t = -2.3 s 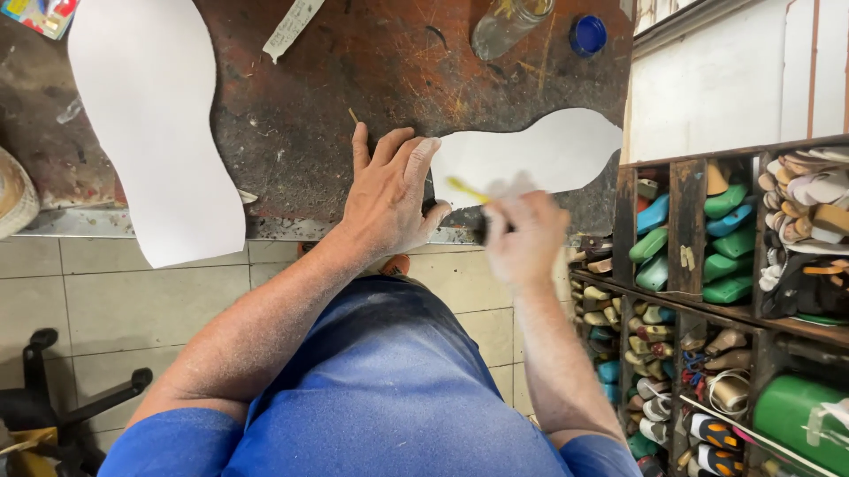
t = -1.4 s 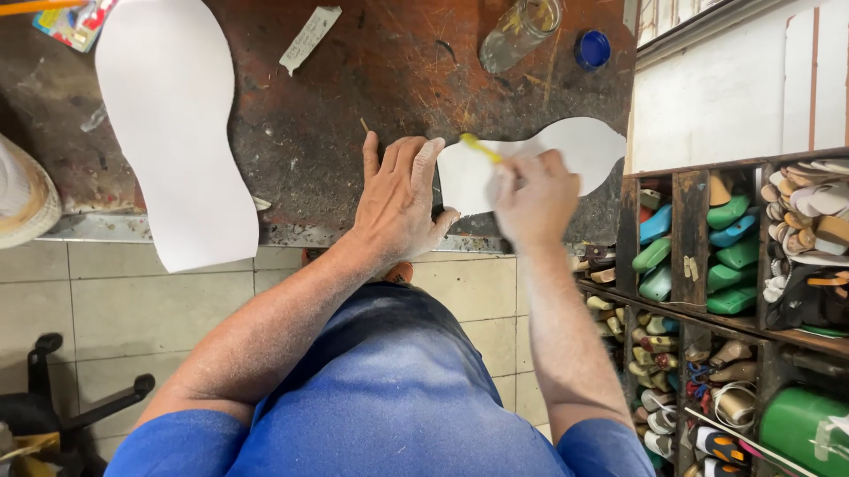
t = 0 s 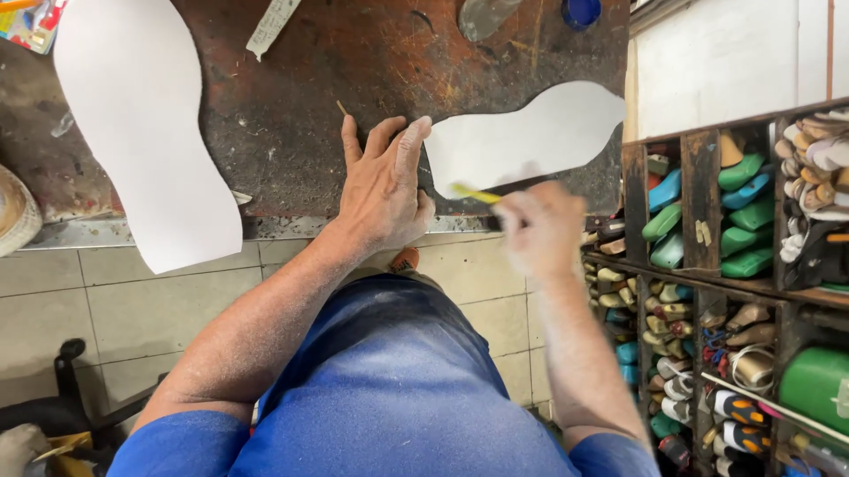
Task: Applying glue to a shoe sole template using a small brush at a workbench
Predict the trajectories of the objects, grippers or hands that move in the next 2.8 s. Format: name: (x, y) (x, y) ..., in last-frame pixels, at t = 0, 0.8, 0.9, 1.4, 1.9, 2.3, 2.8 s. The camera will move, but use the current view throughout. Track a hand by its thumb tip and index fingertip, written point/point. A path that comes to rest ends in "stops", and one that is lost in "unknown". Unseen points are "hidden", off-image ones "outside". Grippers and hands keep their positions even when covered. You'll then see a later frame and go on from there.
yellow toothbrush with blue grip: (488, 197) (497, 165) (472, 187) (492, 149) (510, 157) (586, 160) (576, 184)
white shoe sole template: (524, 142) (528, 134) (526, 135) (528, 128) (532, 127) (532, 139) (547, 147)
left hand: (416, 198)/(424, 120) (412, 195)/(431, 126) (412, 195)/(427, 127) (410, 193)/(428, 126) (409, 188)/(421, 118) (443, 211)/(434, 121) (479, 228)/(476, 140)
right hand: (493, 206)/(500, 207) (493, 170)/(503, 175) (479, 196)/(485, 198) (493, 159)/(498, 158) (515, 168)/(523, 168) (591, 174)/(597, 176) (583, 192)/(583, 197)

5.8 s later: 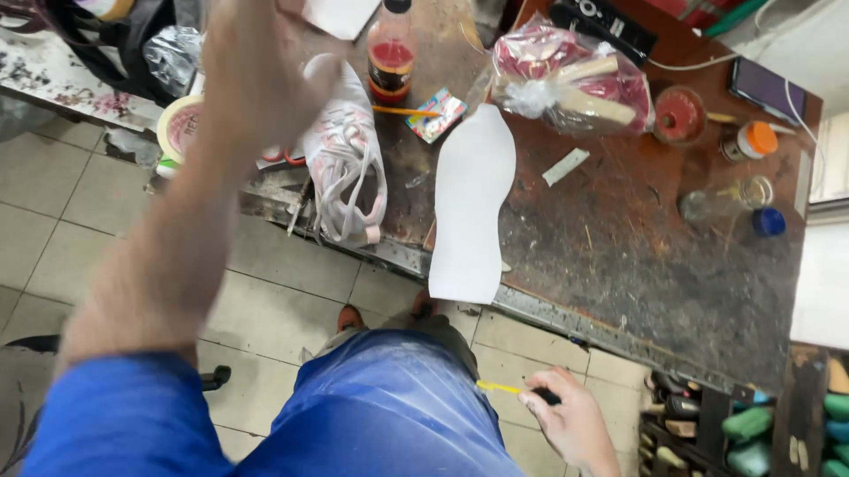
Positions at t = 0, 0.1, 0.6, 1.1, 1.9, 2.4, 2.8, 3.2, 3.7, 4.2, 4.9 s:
yellow toothbrush with blue grip: (513, 390) (505, 391) (506, 436) (678, 462) (787, 444) outside (779, 263) (777, 256) (778, 312) (774, 378) (775, 382)
white shoe sole template: (470, 205) (470, 205) (471, 202) (544, 260) (705, 328) (687, 319) stops
glass glue jar: (724, 200) (724, 200) (724, 200) (724, 200) (724, 200) (733, 233) (734, 247) (741, 237) (718, 209) stops
left hand: (319, 60)/outside (415, 209)/(414, 156) (514, 226)/(473, 149) (565, 320)/(581, 232) (730, 323)/(781, 274) (712, 243)/(747, 215) (713, 249)/(751, 228) (713, 246)/(753, 216) (720, 249)/(729, 184) (652, 343)/(692, 282) (648, 339)/(681, 287)
right hand: (526, 393)/(528, 390) (515, 392)/(516, 390) (510, 437)/(515, 434) (682, 468)/(687, 461) (791, 465)/(798, 453) outside (787, 277)/(780, 282) (786, 273)/(786, 272) (774, 339)/(785, 323) (782, 397)/(784, 396) (776, 399)/(782, 401)

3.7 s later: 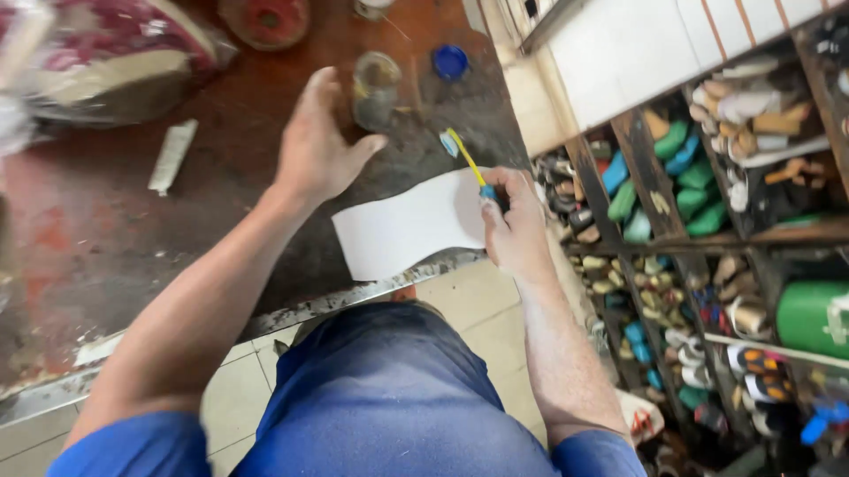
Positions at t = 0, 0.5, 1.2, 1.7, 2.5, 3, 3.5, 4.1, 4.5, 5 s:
yellow toothbrush with blue grip: (475, 171) (530, 220) (539, 219) (512, 192) (485, 230) (514, 245) (533, 200) (491, 191) (498, 197) (461, 251)
left hand: (384, 146)/(336, 72) (384, 285)/(368, 206) (383, 280)/(367, 214) (385, 283)/(366, 218) (379, 278)/(363, 220) (378, 279)/(365, 222) stops
right hand: (487, 200)/(486, 178) (543, 234)/(544, 232) (548, 233)/(552, 232) (515, 207)/(517, 207) (491, 243)/(493, 244) (522, 259)/(523, 261) (537, 213)/(539, 213) (499, 209)/(503, 210) (501, 215)/(507, 209) (474, 262)/(478, 267)

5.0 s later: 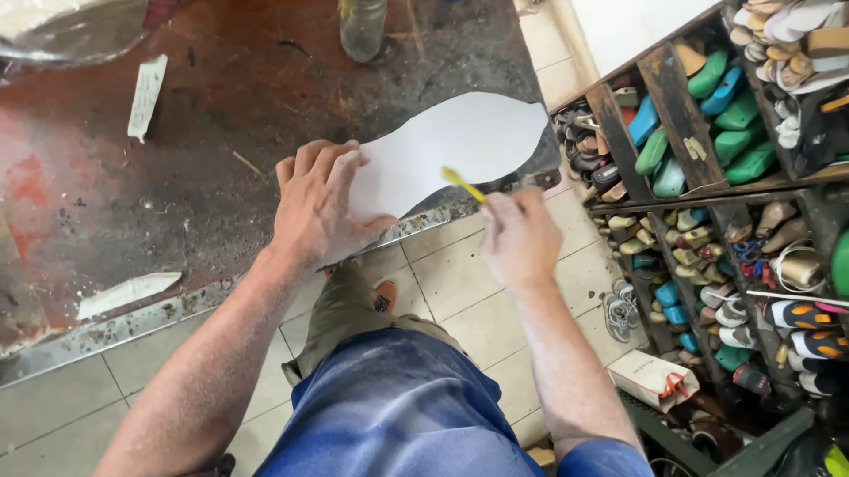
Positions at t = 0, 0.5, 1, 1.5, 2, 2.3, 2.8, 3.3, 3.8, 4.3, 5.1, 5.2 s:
yellow toothbrush with blue grip: (474, 191) (530, 185) (512, 200) (550, 148) (552, 135) (488, 195) (450, 162) outside outside (416, 26) (409, 185) (423, 186)
white shoe sole template: (434, 154) (435, 153) (434, 153) (436, 152) (434, 152) (434, 149) (431, 142) (411, 156) (411, 156) (411, 156) (422, 144) (422, 149)
glass glue jar: (362, 27) (362, 27) (362, 27) (362, 27) (362, 27) (362, 27) (362, 27) (362, 27) (403, 50) (374, 16) (360, 39) (360, 39)
left hand: (382, 229)/(364, 164) (381, 226)/(363, 164) (381, 229)/(362, 164) (379, 230)/(362, 163) (382, 227)/(361, 166) (379, 228)/(361, 167) (382, 226)/(354, 156) (379, 74)/outside (392, 74)/(387, 19) (385, 57)/outside (352, 248)/(319, 166) (351, 242)/(316, 164)
right hand: (489, 202)/(494, 208) (536, 209)/(540, 207) (519, 222)/(521, 223) (557, 163)/(558, 163) (556, 156)/(558, 153) (497, 215)/(504, 214) (471, 190)/(473, 181) outside (401, 63)/(416, 48) (449, 72)/(436, 37) (434, 194)/(441, 190) (439, 202)/(444, 201)

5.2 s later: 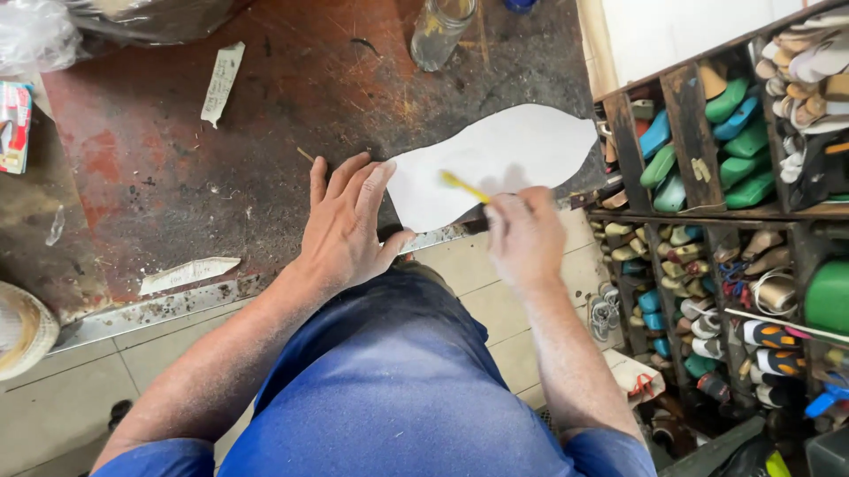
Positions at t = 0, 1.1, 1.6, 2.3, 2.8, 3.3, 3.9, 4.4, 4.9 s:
yellow toothbrush with blue grip: (475, 192) (485, 211) (535, 202) (525, 137) (450, 208) (509, 206) (551, 190) (543, 184) (455, 182)
left hand: (407, 239)/(390, 166) (406, 234)/(391, 172) (402, 235)/(391, 172) (403, 235)/(388, 178) stops
right hand: (489, 209)/(493, 208) (494, 228)/(496, 225) (539, 223)/(546, 221) (529, 161)/(532, 158) (459, 222)/(463, 220) (517, 223)/(522, 222) (560, 214)/(561, 212) (548, 204)/(555, 204) (459, 198)/(477, 205)

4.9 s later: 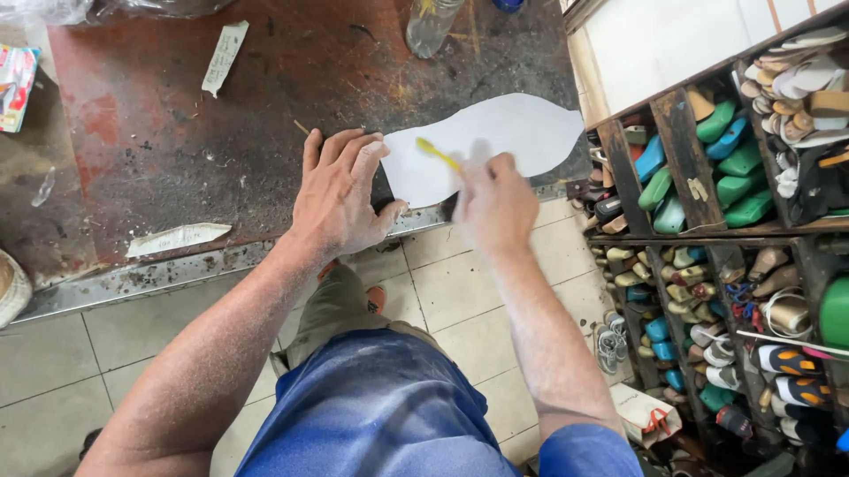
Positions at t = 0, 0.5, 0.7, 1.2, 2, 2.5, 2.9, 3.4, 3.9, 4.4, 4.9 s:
yellow toothbrush with blue grip: (450, 160) (540, 109) (439, 171) outside (477, 47) (486, 88) (424, 169) (460, 174) (421, 151) (463, 205) (445, 211)
white shoe sole template: (480, 143) (473, 142) (476, 134) (467, 138) (467, 138) (467, 138) (467, 138) (470, 142) (478, 126) (473, 146) (478, 145)
glass glue jar: (432, 24) (432, 24) (432, 24) (432, 24) (463, 49) outside (411, 5) stops
left hand: (397, 209)/(384, 152) (399, 207)/(383, 154) (402, 206)/(382, 156) (425, 90)/outside (450, 73)/(458, 24) (449, 42)/outside (365, 85)/(362, 22) (396, 208)/(355, 137) (398, 213)/(357, 138) (372, 206)/(369, 146) (369, 204)/(373, 152)
right hand: (453, 176)/(472, 186) (547, 131)/(552, 125) (451, 185)/(458, 183) (550, 18)/outside (487, 70)/(491, 69) (509, 127)/(492, 102) (436, 183)/(440, 171) (476, 180)/(485, 180) (434, 163)/(442, 162) (471, 208)/(488, 212) (459, 215)/(475, 215)

